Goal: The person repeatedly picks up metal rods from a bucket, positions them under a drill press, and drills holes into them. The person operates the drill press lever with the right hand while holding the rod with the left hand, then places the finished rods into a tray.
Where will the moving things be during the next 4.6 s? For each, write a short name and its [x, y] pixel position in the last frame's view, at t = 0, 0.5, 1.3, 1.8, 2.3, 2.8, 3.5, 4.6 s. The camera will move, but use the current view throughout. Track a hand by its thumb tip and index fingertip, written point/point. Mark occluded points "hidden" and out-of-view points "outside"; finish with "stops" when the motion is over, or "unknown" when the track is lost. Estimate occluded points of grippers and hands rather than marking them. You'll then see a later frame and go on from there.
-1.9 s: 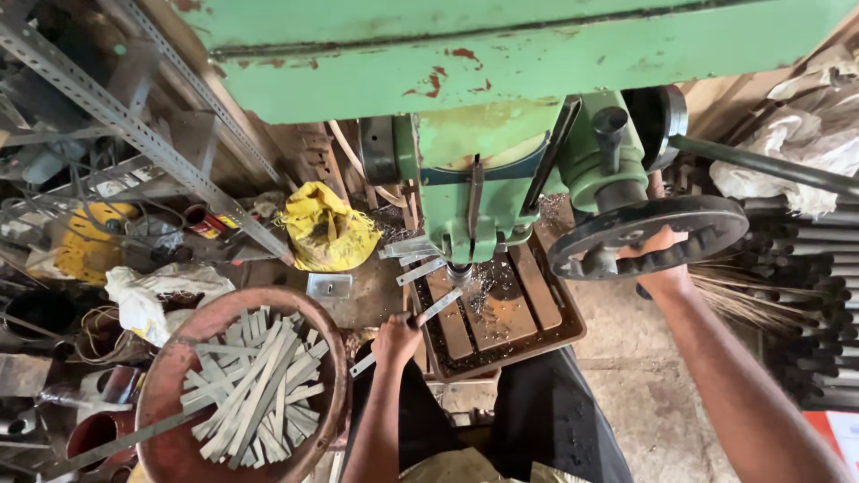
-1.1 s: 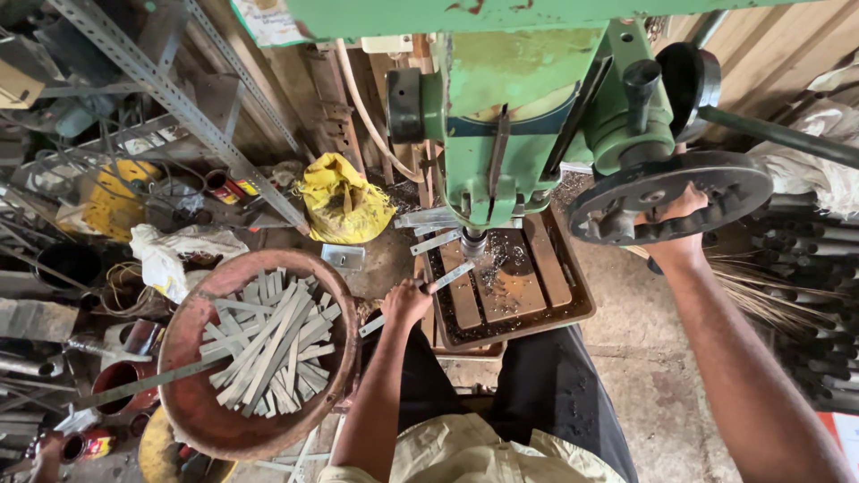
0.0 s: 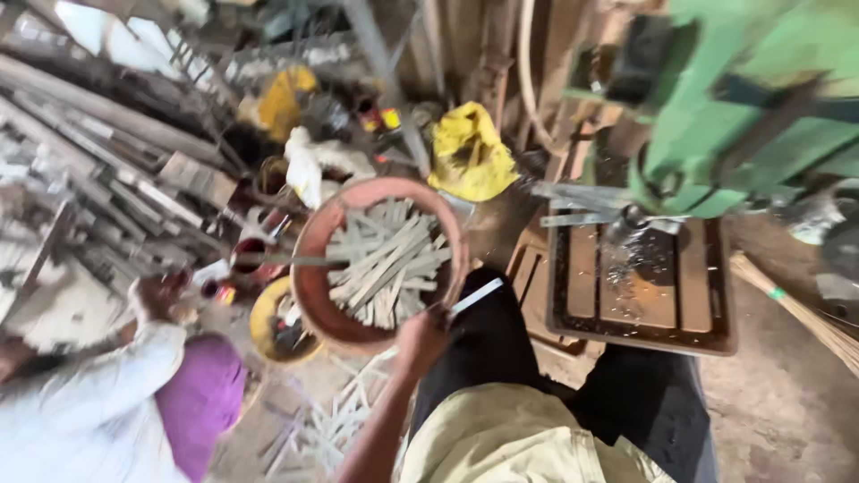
flat metal strip: hidden hidden hidden [457, 262] [524, 283] [523, 282] [531, 276] [524, 283]
left hand: [451, 328]/[447, 326] [376, 321]/[373, 322] [387, 277]/[380, 276] [458, 275]/[456, 262] [556, 280]/[538, 274] [554, 277]/[541, 275] [553, 275]/[543, 268] [555, 278]/[534, 279]

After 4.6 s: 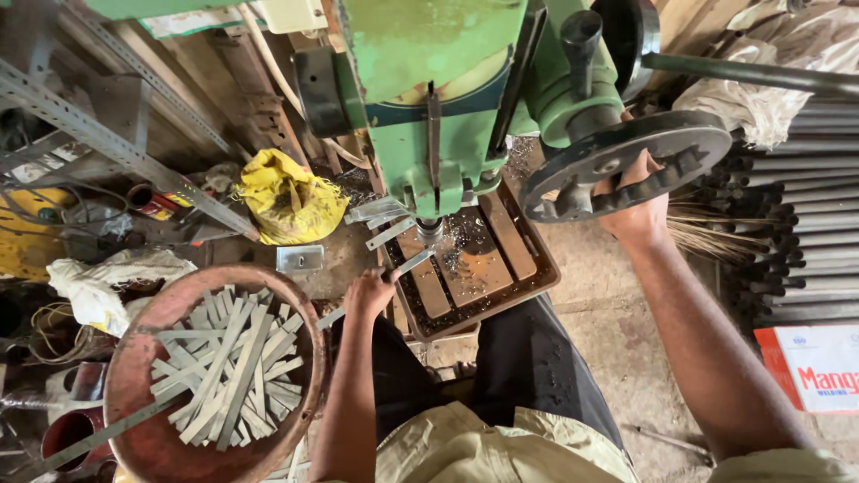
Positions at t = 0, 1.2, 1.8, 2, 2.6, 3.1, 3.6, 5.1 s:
flat metal strip: [376, 287] [369, 288] [369, 286] [369, 285] [339, 280] [365, 281] stops
black spoked drill press feed lever: [636, 54] [609, 56] [610, 58] [607, 52] [607, 50] [606, 47] [615, 57] [619, 57]
left hand: [398, 269]/[384, 278] [388, 276]/[375, 285] [387, 275]/[372, 281] [387, 271]/[370, 276] [324, 276]/[324, 269] [365, 283]/[334, 286] [369, 284]/[333, 290] [377, 365]/[368, 345]
right hand: [601, 156]/[626, 118] [585, 154]/[587, 126] [582, 155]/[594, 124] [588, 187]/[605, 138] [640, 222]/[643, 175] [630, 209]/[643, 159] [630, 215]/[633, 184] [602, 198]/[610, 196]

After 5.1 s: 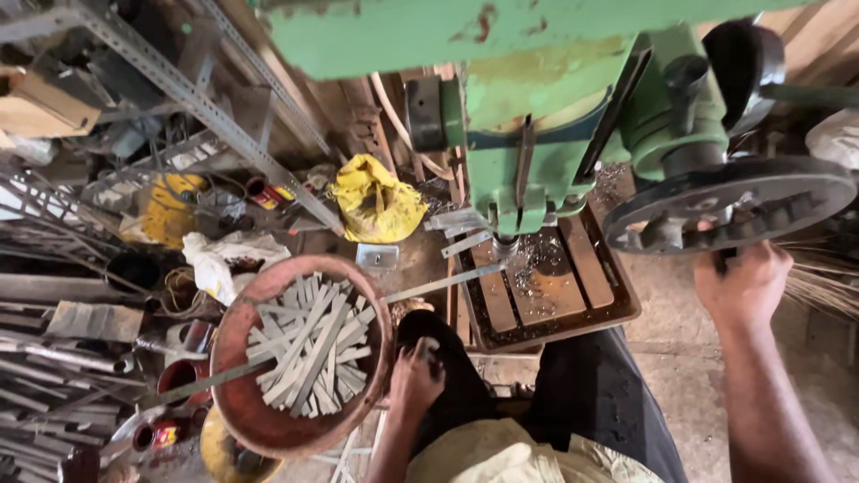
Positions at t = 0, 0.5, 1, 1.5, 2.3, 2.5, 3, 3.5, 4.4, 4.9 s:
flat metal strip: [444, 282] [444, 282] [443, 286] [444, 287] [444, 283] [447, 288] [444, 280] [444, 279] [387, 342] hidden
black spoked drill press feed lever: [754, 83] [737, 90] [746, 92] [747, 94] [734, 85] [721, 88] [742, 78] [743, 81] hidden hidden
left hand: [440, 365]/[433, 343] [445, 326]/[441, 306] [455, 279]/[452, 277] [461, 278]/[452, 273] [457, 277]/[453, 270] [461, 281]/[454, 276] [461, 272]/[444, 273] [461, 272]/[443, 271] [404, 332]/[391, 334] [313, 339]/[300, 332]
right hand: [710, 234]/[720, 233] [701, 235]/[709, 229] [702, 232]/[714, 221] [702, 226]/[715, 217] [698, 223]/[707, 206] [698, 223]/[707, 204] [698, 218]/[712, 211] [693, 216]/[705, 203] [703, 241]/[723, 236] [700, 231]/[728, 256]

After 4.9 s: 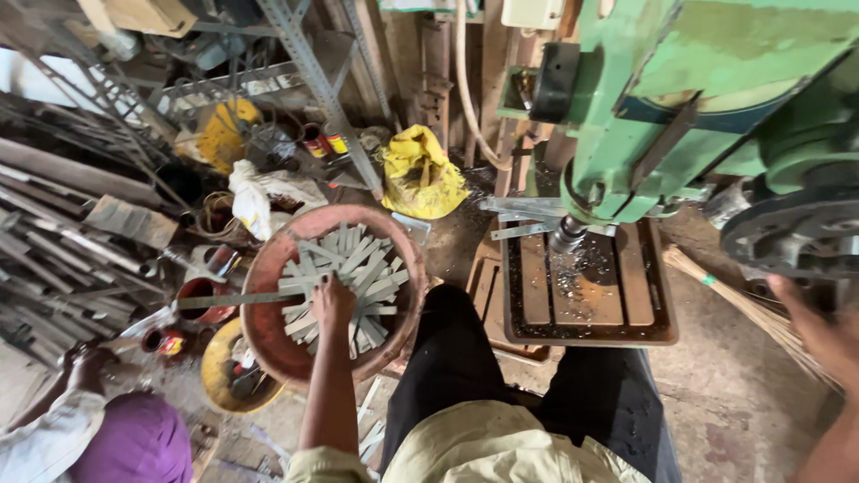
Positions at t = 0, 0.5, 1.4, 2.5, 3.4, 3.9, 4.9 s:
left hand: [348, 290]/[337, 280] [365, 268]/[359, 259] [509, 278]/[489, 276] [505, 278]/[497, 278] [505, 280]/[491, 277] [504, 280]/[486, 280] [501, 275]/[486, 272]
right hand: [778, 289]/[799, 322] [803, 310]/[835, 292] [786, 303]/[814, 277] [776, 299]/[807, 276] [795, 275]/[805, 279] [793, 273]/[805, 277] [784, 265]/[800, 262]

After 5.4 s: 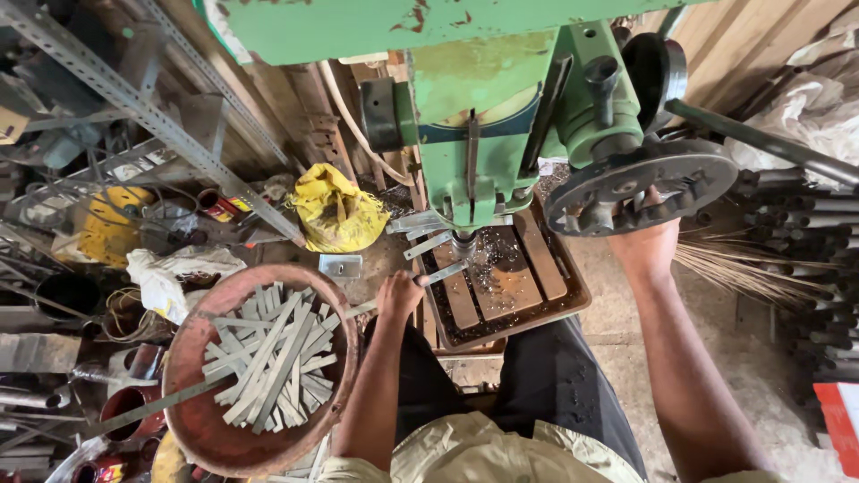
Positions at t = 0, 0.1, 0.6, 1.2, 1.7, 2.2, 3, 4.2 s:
flat metal strip: [405, 290] [406, 291] [421, 319] [374, 289] [410, 288] stops
black spoked drill press feed lever: [663, 91] [661, 91] [658, 80] [660, 77] [655, 84] [659, 83] [659, 86] [633, 97]
left hand: [419, 282]/[408, 285] [418, 283]/[408, 285] [433, 313]/[430, 316] [385, 293]/[385, 290] [410, 279]/[385, 282] [394, 288]/[375, 285] [401, 287]/[375, 287] [422, 288]/[410, 278]
right hand: [610, 199]/[621, 192] [610, 206]/[623, 197] [636, 236]/[671, 208] [635, 234]/[663, 207] [635, 234]/[656, 214] [636, 235]/[659, 208] [640, 238]/[659, 230] [628, 237]/[634, 217]

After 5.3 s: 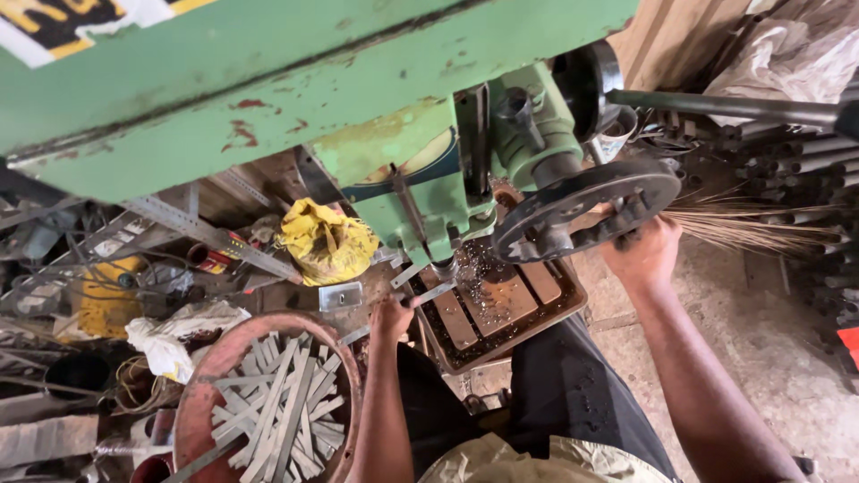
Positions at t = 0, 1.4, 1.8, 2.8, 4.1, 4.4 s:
left hand: [420, 297]/[400, 294] [420, 295]/[400, 308] [420, 296]/[403, 312] [315, 464]/[310, 468] [394, 325]/[386, 326] [417, 312]/[399, 322]
right hand: [609, 215]/[612, 207] [598, 203]/[601, 206] [587, 206]/[594, 196] [622, 221]/[638, 217] [610, 220]/[623, 212] [615, 223]/[624, 179]

